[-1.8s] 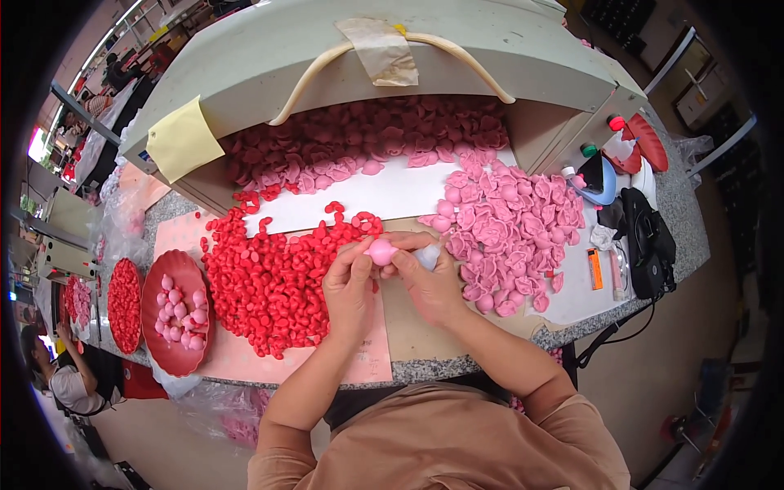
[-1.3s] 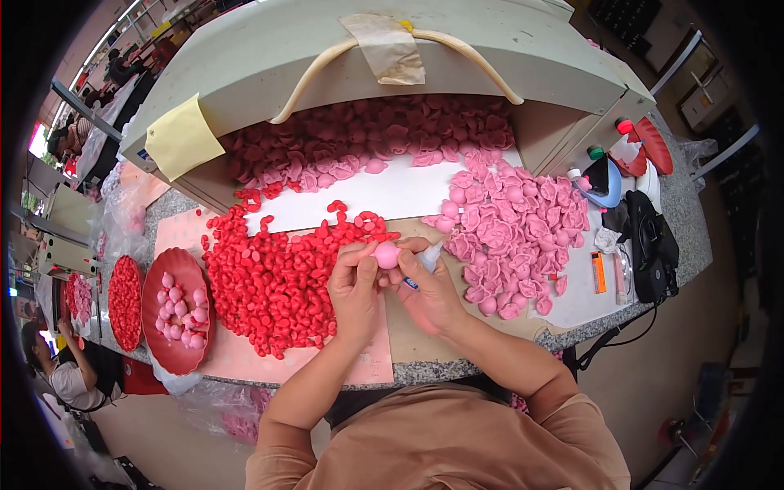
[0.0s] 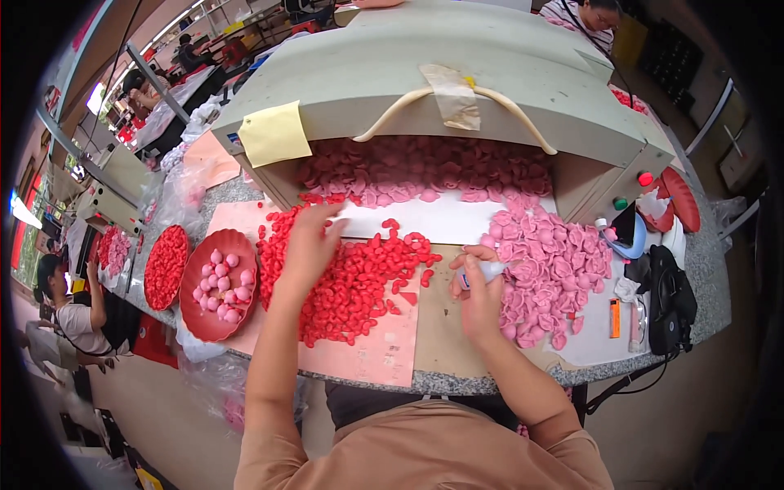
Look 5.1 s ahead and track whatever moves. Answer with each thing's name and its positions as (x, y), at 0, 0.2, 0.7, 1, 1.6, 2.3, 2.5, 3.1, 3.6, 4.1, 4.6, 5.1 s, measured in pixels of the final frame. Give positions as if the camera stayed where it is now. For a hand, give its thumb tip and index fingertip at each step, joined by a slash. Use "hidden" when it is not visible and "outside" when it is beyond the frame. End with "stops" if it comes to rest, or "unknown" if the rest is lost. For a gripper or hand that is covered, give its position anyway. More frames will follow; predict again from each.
small glue bottle: (486, 271) (500, 263) (481, 264) (464, 267) (440, 286) (453, 292) (451, 293) (460, 286) (469, 269) (452, 282) stops
pink cupped petal: hidden hidden (410, 196) (377, 242) (376, 244) (410, 279) (408, 280) (401, 284) (402, 269) (410, 272) hidden hidden
left hand: (331, 224)/(326, 210) (427, 197)/(424, 183) (401, 197)/(405, 183) (362, 241)/(377, 222) (356, 241)/(376, 225) (420, 272)/(431, 272) (418, 268)/(425, 270) (420, 274)/(424, 270) (394, 261)/(409, 254) (412, 273)/(413, 261) (416, 275)/(426, 263) (416, 277)/(428, 271)
right hand: (472, 258)/(471, 253) (482, 252)/(484, 243) (458, 259)/(468, 250) (443, 266)/(452, 260) (433, 291)/(435, 273) (436, 282)/(440, 266) (430, 283)/(433, 270) (433, 289)/(431, 270) (443, 272)/(440, 260) (427, 289)/(427, 278) stops

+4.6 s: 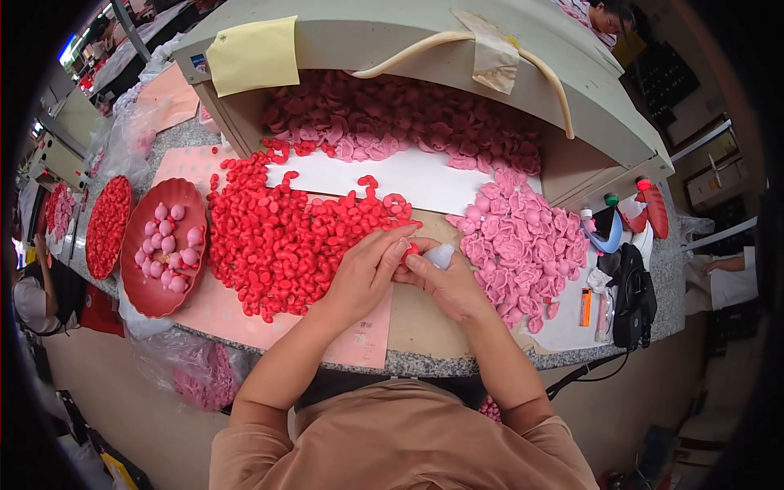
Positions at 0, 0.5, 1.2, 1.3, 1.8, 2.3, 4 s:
small glue bottle: (437, 256) (437, 260) (436, 262) (432, 260) (434, 257) (439, 260) (466, 241)
pink cupped petal: hidden hidden hidden hidden (401, 244) (378, 226) hidden
small red curved piece: (412, 250) (412, 251) (412, 250) (409, 248) (410, 250) (370, 237) hidden
left hand: (400, 244)/(410, 230) (400, 247)/(410, 240) (395, 245)/(410, 241) (393, 243)/(409, 239) (398, 259)/(403, 218) (348, 219)/(373, 201) unknown
right hand: (410, 256)/(400, 246) (407, 259)/(399, 248) (406, 256)/(396, 246) (406, 255)/(396, 246) (421, 246)/(400, 248) (417, 264)/(422, 253) (460, 236)/(466, 239)

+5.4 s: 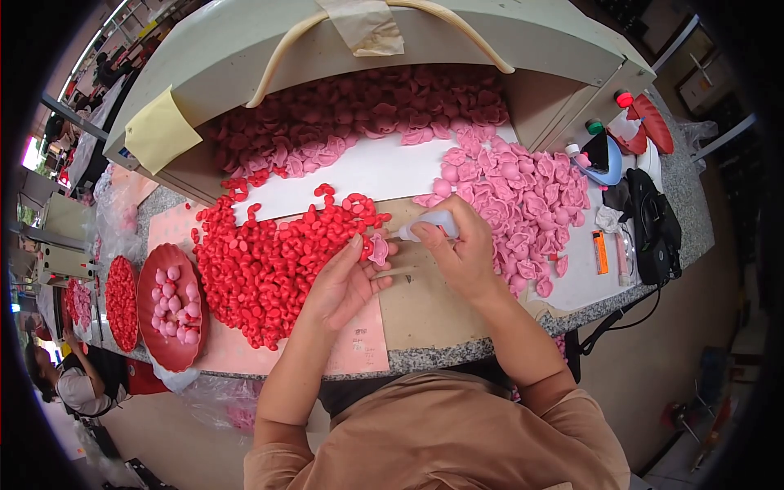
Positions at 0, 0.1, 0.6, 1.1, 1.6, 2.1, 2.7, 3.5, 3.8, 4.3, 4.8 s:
pink cupped petal: (380, 251) (380, 251) (380, 251) (379, 250) (379, 250) (378, 249) (378, 249) (374, 245) (372, 241) (379, 237) (378, 233)
left hand: (352, 236)/(382, 233) (351, 237)/(382, 233) (354, 237)/(383, 233) (353, 237)/(383, 232) (352, 237)/(382, 235) (351, 236)/(381, 235) (352, 237)/(382, 236) (347, 236)/(377, 229) (348, 236)/(373, 225) (357, 244)/(371, 219) (363, 246)/(369, 215)

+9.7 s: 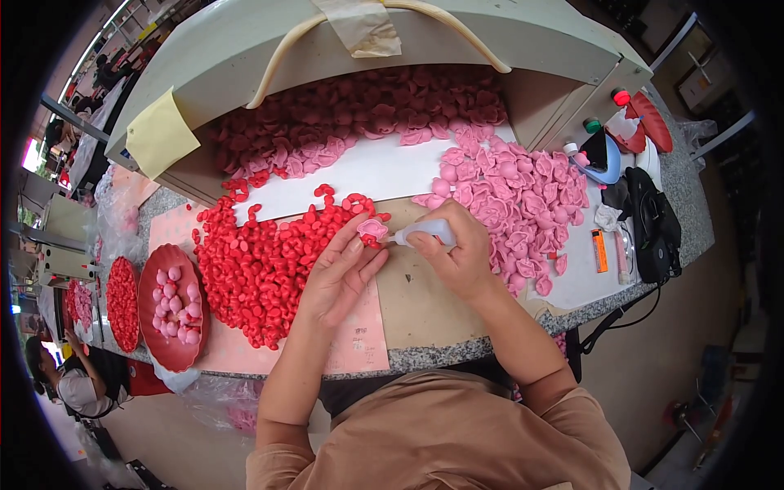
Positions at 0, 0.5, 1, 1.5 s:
small glue bottle: (426, 233) (437, 225) (488, 220) (428, 273)
pink cupped petal: (372, 228) (374, 226) (356, 231) (331, 215)
small red curved piece: (369, 240) (371, 240) (346, 239) (324, 224)
left hand: (358, 243)/(365, 214) (357, 241)/(365, 214) (330, 232)/(354, 215) (305, 223)/(325, 207)
right hand: (411, 236)/(422, 228) (426, 227)/(434, 221) (471, 220)/(481, 207) (419, 273)/(415, 259)

